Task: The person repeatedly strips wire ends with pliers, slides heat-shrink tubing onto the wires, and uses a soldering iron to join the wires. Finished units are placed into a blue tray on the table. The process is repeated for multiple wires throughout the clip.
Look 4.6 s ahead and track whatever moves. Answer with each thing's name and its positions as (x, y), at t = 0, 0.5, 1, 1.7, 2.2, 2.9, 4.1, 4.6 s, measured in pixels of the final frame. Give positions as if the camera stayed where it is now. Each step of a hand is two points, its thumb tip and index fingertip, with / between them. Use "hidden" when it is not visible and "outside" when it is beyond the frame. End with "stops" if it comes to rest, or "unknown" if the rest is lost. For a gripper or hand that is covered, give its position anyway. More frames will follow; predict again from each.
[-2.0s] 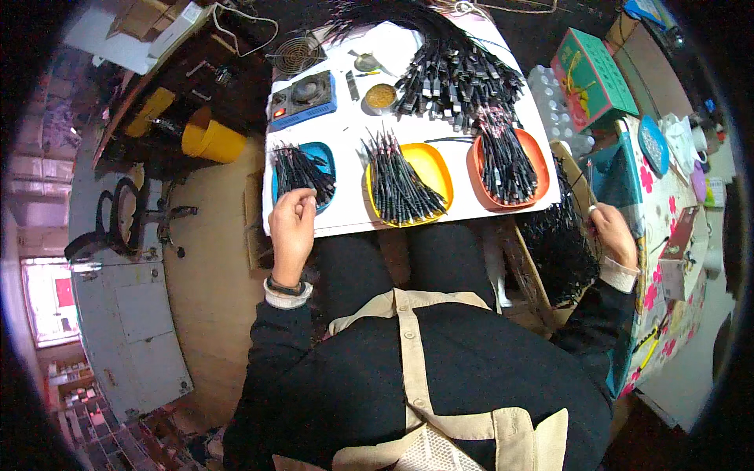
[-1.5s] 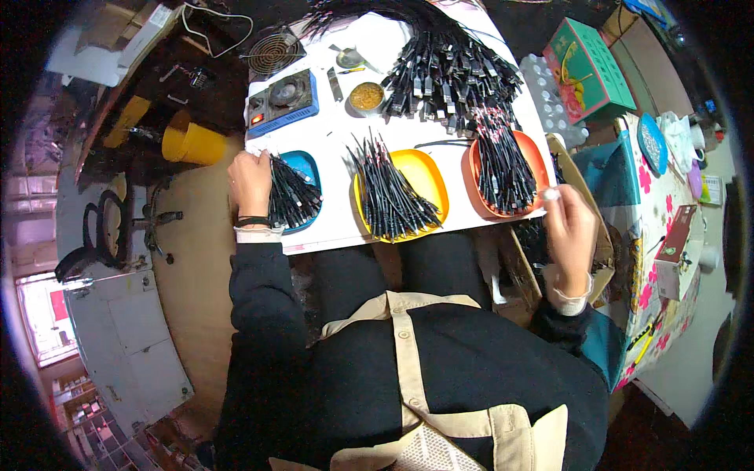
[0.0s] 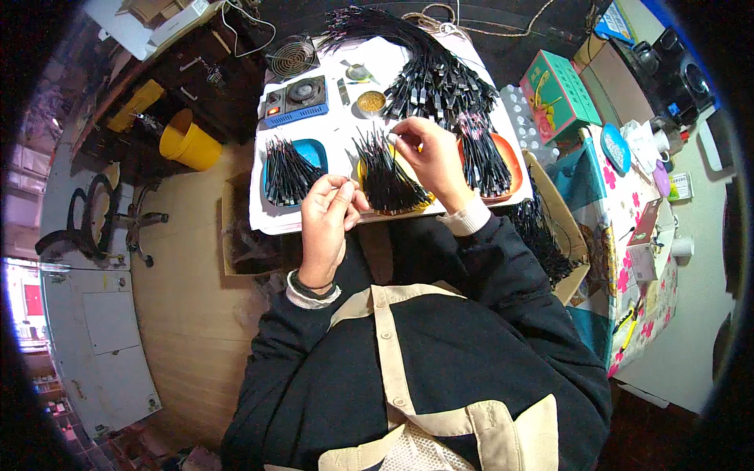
black cable with stripped wire ends: (352, 198) (373, 199) (394, 207) (399, 214) (403, 222) (409, 221) (413, 225) (440, 248)
short black connector cable: (392, 153) (382, 199) (399, 198) (403, 208) (406, 218) (412, 215) hidden hidden
left hand: (350, 182)/(355, 185) (372, 188)/(374, 193) (390, 199)/(396, 202) (393, 210)/(402, 210) (396, 217)/(410, 221) (399, 216)/(415, 222) (408, 224)/(411, 219) (434, 250)/(437, 248)
right hand: (395, 140)/(399, 134) (390, 197)/(392, 191) (407, 199)/(405, 189) (418, 202)/(411, 196) (419, 209)/(411, 205) (424, 206)/(415, 205) (600, 240)/(603, 239) (617, 315)/(627, 332)

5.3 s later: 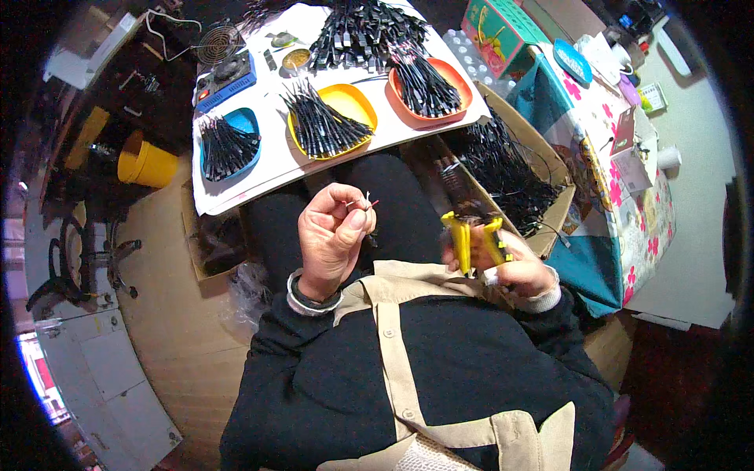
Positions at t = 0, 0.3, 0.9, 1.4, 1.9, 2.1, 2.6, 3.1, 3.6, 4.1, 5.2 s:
yellow-handled wire stripping pliers: (469, 230) (413, 247) (415, 250) (414, 248) (420, 247) (445, 231) (648, 250) (636, 262) stops
black cable with stripped wire ends: (368, 212) (358, 218) (365, 219) (364, 219) (369, 220) (376, 228) (386, 201) (416, 222) (385, 224) (374, 205) (333, 184)
left hand: (361, 215)/(361, 205) (346, 220)/(350, 211) (355, 218)/(357, 212) (357, 217)/(359, 212) (357, 218)/(365, 209) (362, 226)/(373, 220) (375, 199)/(394, 203) (402, 213)/(417, 227) (370, 220)/(384, 229) (367, 211)/(375, 212) (331, 185)/(343, 187)
right hand: (501, 275)/(457, 238) (451, 294)/(398, 263) (449, 299)/(400, 266) (436, 295)/(411, 268) (432, 284)/(417, 266) (468, 253)/(439, 250) (639, 249)/(650, 263) (583, 211)/(586, 195) (401, 222)/(394, 209) (381, 201)/(382, 197) (437, 80)/(447, 81)

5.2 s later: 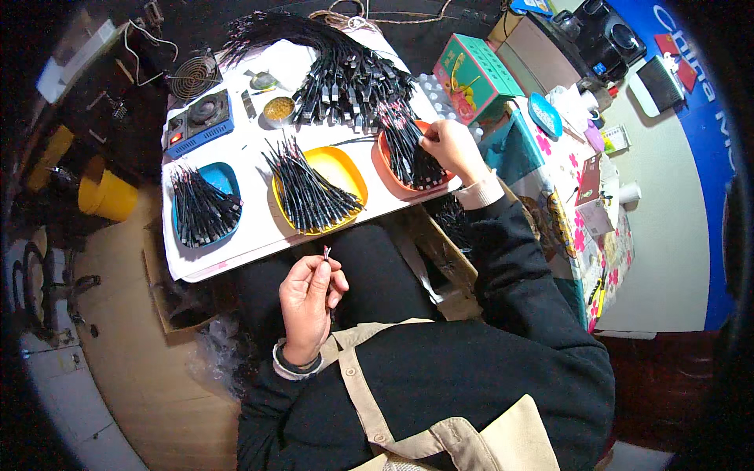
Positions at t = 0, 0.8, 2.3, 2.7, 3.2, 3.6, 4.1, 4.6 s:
black cable with stripped wire ends: (326, 261) (321, 240) (349, 284) (363, 287) (326, 255) (316, 252) (299, 233) (268, 311)
short black connector cable: (422, 141) (396, 208) (352, 276) (365, 282) hidden hidden hidden hidden
long black USB cable: hidden hidden hidden hidden hidden (343, 54) (351, 201) (314, 303)
left hand: (325, 264)/(337, 265) (317, 244)/(334, 236) (334, 285)/(355, 286) (355, 292)/(373, 288) (327, 258)/(338, 262) (315, 257)/(326, 261) (284, 198)/(303, 196) (250, 292)/(274, 290)
right hand: (420, 141)/(429, 141) (394, 190)/(402, 186) (369, 266)/(358, 256) (367, 270)/(358, 266) (350, 74)/(359, 74) (344, 43)/(352, 32) (347, 235)/(359, 234) (325, 310)/(322, 299)

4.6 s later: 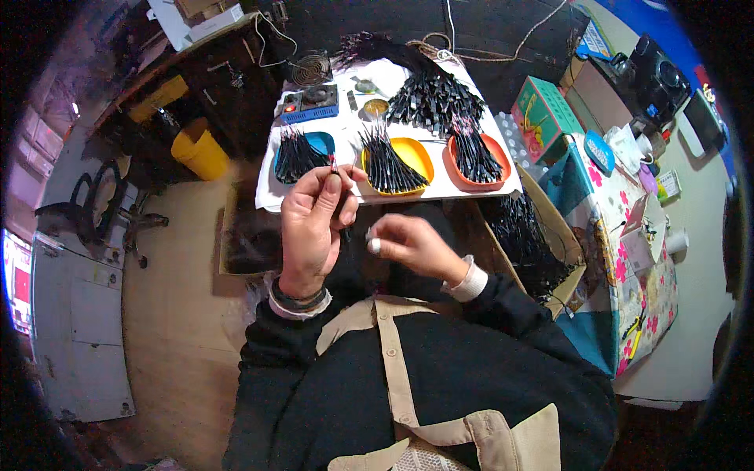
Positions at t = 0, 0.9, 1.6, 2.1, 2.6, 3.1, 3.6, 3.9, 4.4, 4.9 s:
black cable with stripped wire ends: (339, 194) (397, 213) (406, 218) (416, 236) (414, 235) (415, 244) (415, 253) (425, 259) stops
long black USB cable: (370, 241) (402, 213) hidden hidden hidden hidden hidden hidden hidden hidden
left hand: (333, 174)/(349, 181) (393, 215)/(402, 212) (404, 223)/(410, 218) (412, 235)/(425, 240) (411, 241)/(421, 240) (413, 248)/(420, 251) (415, 256)/(418, 265) (422, 261)/(424, 270) (417, 271)/(421, 259) (417, 269)/(422, 259)
right hand: (377, 247)/(377, 242) (415, 209)/(412, 204) (420, 217)/(418, 208) (432, 220)/(418, 214) (420, 224)/(407, 212) (414, 232)/(428, 238) (455, 241)/(449, 227) (442, 260)/(439, 247) (439, 259)/(435, 264) (433, 259)/(432, 266)

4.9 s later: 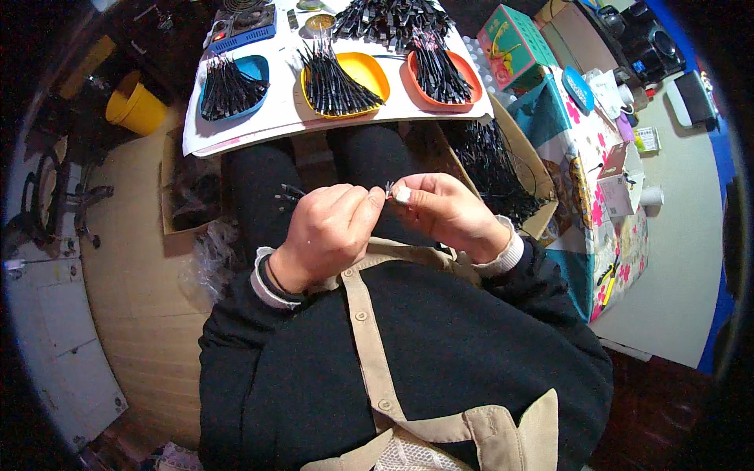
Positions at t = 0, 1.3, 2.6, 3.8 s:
black cable with stripped wire ends: (382, 194) (375, 216) (382, 239) (260, 102)
left hand: (375, 208)/(380, 196) (364, 220)/(373, 214) (372, 240)/(384, 236) (317, 23)/(318, 19)
right hand: (394, 195)/(392, 203) (387, 208)/(384, 211) (394, 240)/(397, 224) (343, 197)/(344, 192)

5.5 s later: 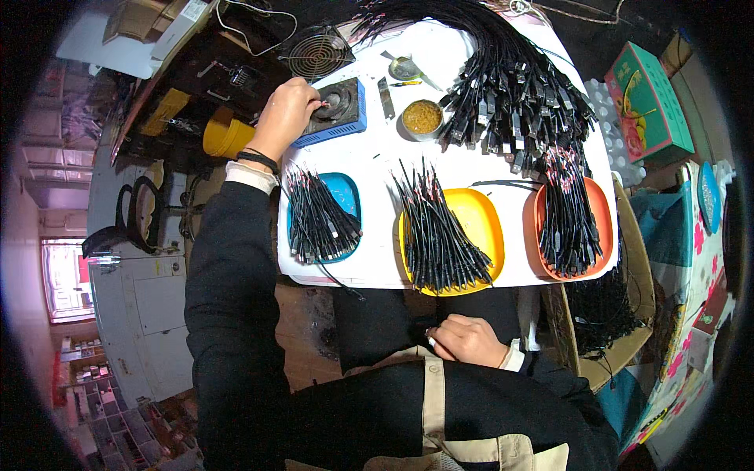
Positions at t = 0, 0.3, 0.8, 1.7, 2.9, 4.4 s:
black cable with stripped wire ends: (289, 212) (291, 211) (275, 263) (673, 272) hidden hidden
short black cable with stripped wire ends: hidden hidden hidden hidden (297, 213) (409, 311)
short black connector cable: hidden hidden hidden hidden (451, 228) (417, 319)
left hand: (318, 102)/(314, 99) (321, 100)/(318, 100) (299, 141)/(296, 131) (399, 305)/(406, 291) (300, 203)/(295, 206) (401, 313)/(413, 296)
right hand: (435, 341)/(437, 335) (435, 341)/(437, 335) (437, 340)/(436, 332) (659, 293)/(651, 303) (455, 223)/(467, 221) (422, 323)/(425, 315)

